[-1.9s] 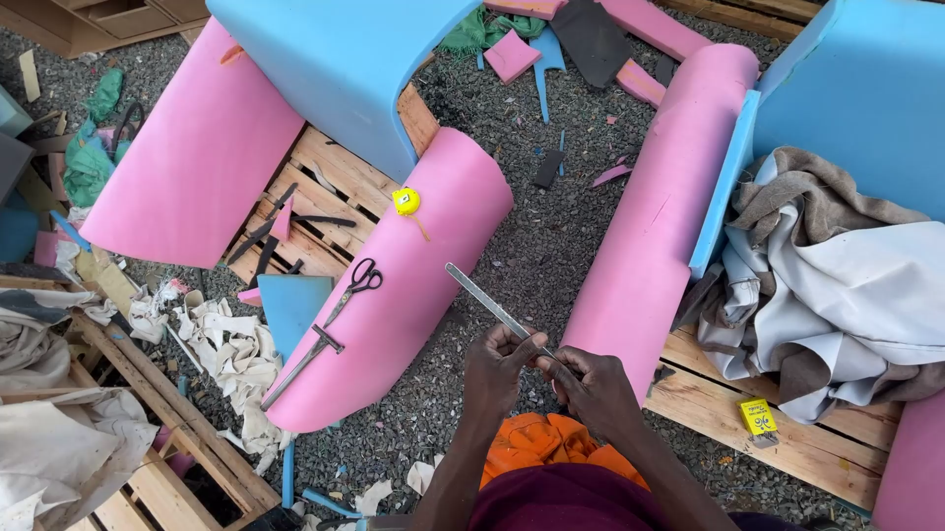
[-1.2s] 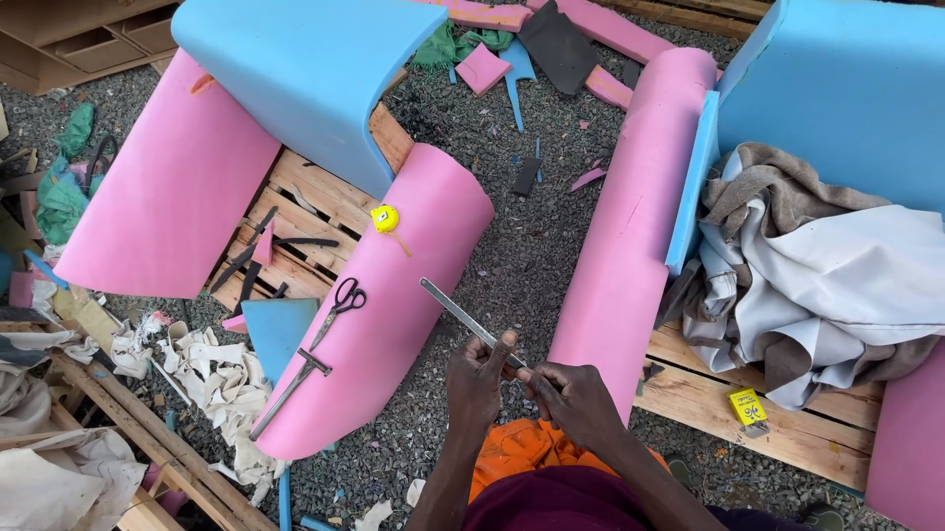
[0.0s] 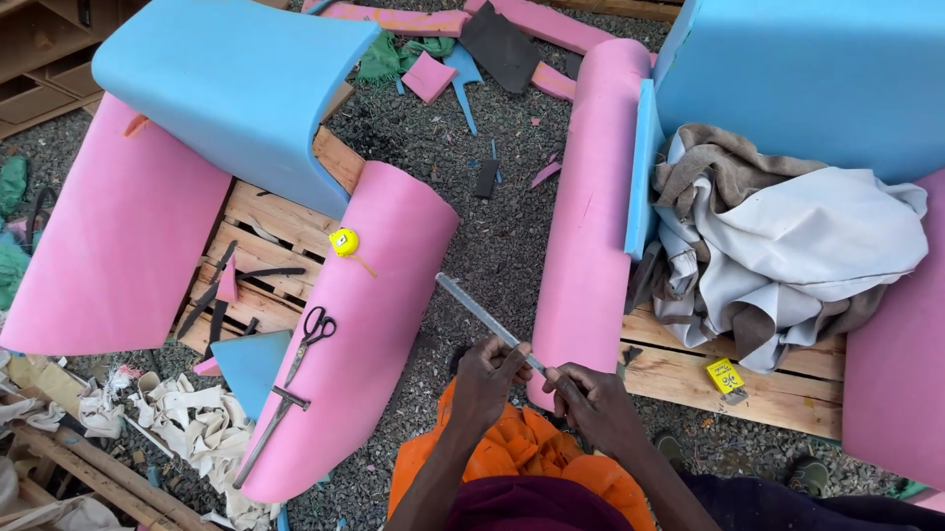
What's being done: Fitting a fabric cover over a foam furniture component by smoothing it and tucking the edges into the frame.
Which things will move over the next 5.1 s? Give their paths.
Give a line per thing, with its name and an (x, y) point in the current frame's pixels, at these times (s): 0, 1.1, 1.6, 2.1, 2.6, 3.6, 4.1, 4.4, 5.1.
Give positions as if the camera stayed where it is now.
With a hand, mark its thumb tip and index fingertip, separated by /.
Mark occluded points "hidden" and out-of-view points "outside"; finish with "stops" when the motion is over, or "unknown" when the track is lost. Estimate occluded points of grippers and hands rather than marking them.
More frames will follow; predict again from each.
long knife blade with wrapped handle: (495, 326) (553, 183) (521, 297) (561, 283) (544, 282) (519, 329) (500, 315) (579, 232) (508, 293)
left hand: (528, 346)/(526, 361) (439, 234)/(447, 248) (450, 248)/(457, 259) (489, 292)/(508, 287) (467, 259)/(476, 269) (466, 258)/(472, 271) (466, 243)/(476, 254) (458, 241)/(468, 252) (466, 254)/(475, 265)
right hand: (549, 374)/(545, 398) (546, 260)/(526, 277) (509, 322)/(484, 343) (565, 292)/(543, 302) (535, 299)/(520, 306) (513, 333)/(501, 339) (504, 302)/(489, 315) (566, 255)/(551, 263) (505, 295)/(489, 311)

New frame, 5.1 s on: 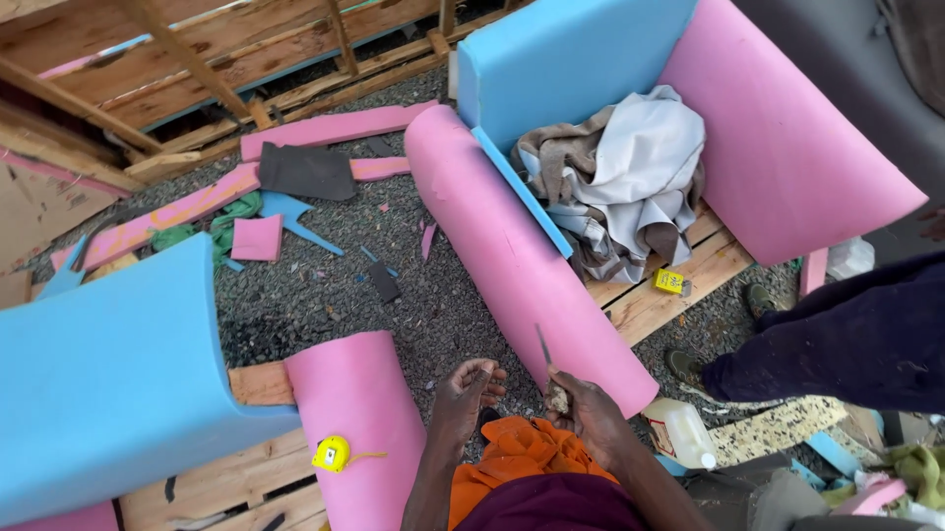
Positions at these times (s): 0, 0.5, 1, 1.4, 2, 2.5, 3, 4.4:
long knife blade with wrapped handle: (549, 364) (575, 402) (601, 379) (609, 449) (551, 455) (482, 351) (422, 236) outside
left hand: (491, 365)/(500, 366) (539, 380)/(539, 382) (537, 396)/(537, 397) (508, 454)/(512, 451) (488, 416)/(495, 417) (385, 352)/(402, 351) (384, 252)/(399, 260) outside
right hand: (549, 369)/(549, 392) (575, 406)/(570, 422) (596, 402)/(580, 425) (603, 471)/(584, 489) (549, 439)/(545, 458) (481, 330)/(479, 356) (419, 232)/(431, 255) outside

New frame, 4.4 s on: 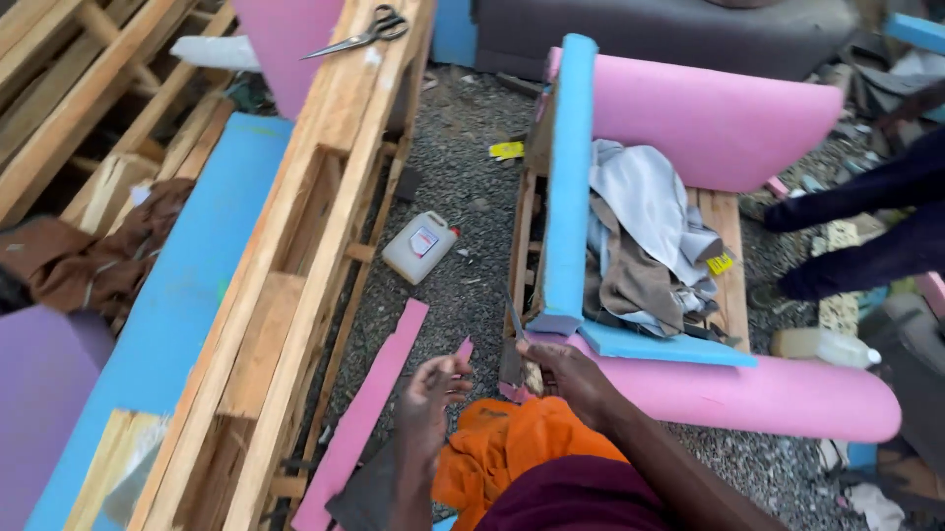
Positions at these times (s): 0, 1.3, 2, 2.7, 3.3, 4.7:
long knife blade with wrapped handle: (521, 339) (579, 68) outside (636, 36) (618, 146) hidden
left hand: (446, 360)/(459, 360) (505, 6)/(509, 33) outside outside outside outside
right hand: (520, 342)/(535, 377) (560, 58)/(556, 79) outside (615, 30)/(612, 38) (592, 121)/(593, 127) outside

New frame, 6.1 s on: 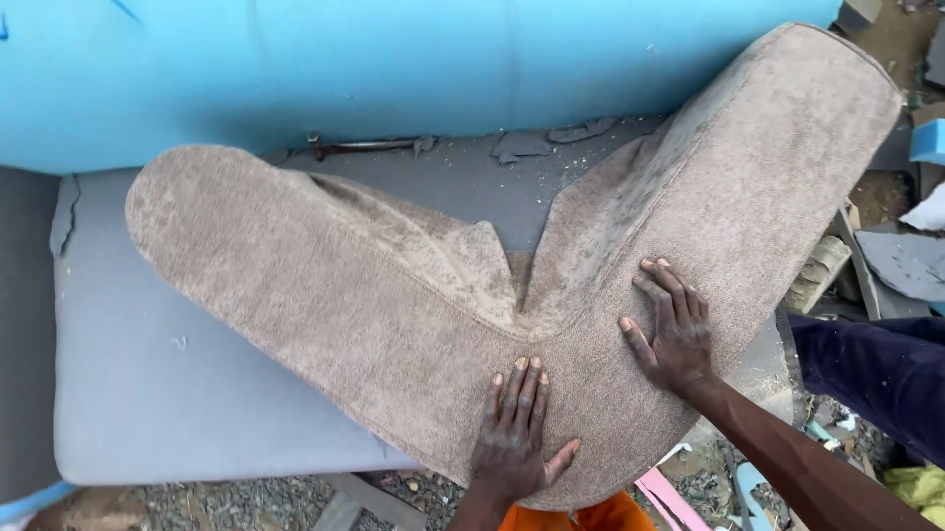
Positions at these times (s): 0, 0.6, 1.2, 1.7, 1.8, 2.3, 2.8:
V-shaped foam furniture piece with beige fabric cover: (554, 376) (545, 380) (534, 388) (533, 422) (532, 428) (550, 450) (541, 446)
left hand: (581, 442)/(544, 376) (582, 447)/(545, 380) (578, 469)/(531, 408) outside/(533, 513) outside/(534, 530) (536, 457)/(563, 423) (551, 334)/(526, 336)
right hand: (624, 321)/(637, 278) (519, 328)/(538, 319) (528, 363)/(540, 359) (543, 495)/(548, 468) (545, 516)/(547, 484) outside/(561, 522) outside/(557, 530)

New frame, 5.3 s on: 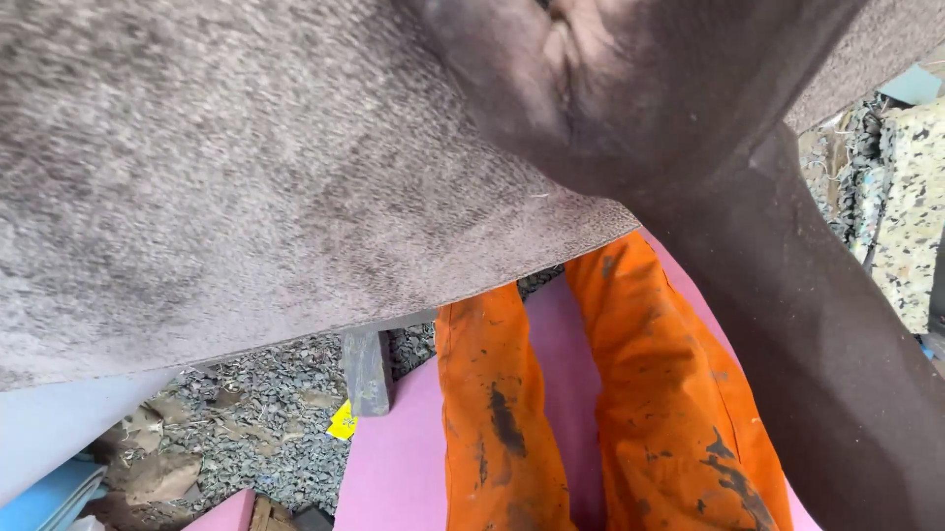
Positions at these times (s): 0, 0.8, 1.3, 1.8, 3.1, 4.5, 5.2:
V-shaped foam furniture piece with beige fabric cover: (428, 170) (403, 56) (421, 68) (392, 68) (351, 29) (441, 48) (450, 18)
right hand: (396, 88)/(441, 30) (453, 64)/(418, 17) (531, 257)/(500, 232) (509, 251)/(484, 222) outside outside outside

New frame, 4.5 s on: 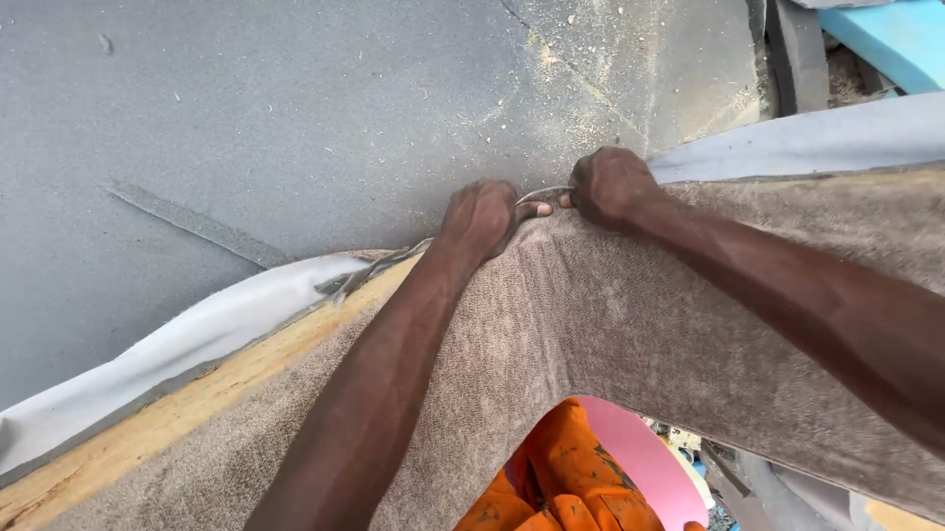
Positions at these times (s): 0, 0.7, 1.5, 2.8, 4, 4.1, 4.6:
V-shaped foam furniture piece with beige fabric cover: (546, 302) (557, 292) (553, 284) (554, 274) (581, 280) (581, 287) (579, 295)
left hand: (546, 208)/(511, 225) (539, 211)/(513, 214) (532, 217)/(515, 238) (527, 218)/(521, 218) (576, 170)/(568, 200) (570, 171)/(566, 212) (578, 192)/(564, 210)
right hand: (586, 194)/(596, 201) (587, 198)/(587, 206) (564, 218)/(563, 228) (590, 184)/(604, 197) (570, 160)/(590, 178) (569, 162)/(591, 175) (590, 168)/(590, 160)

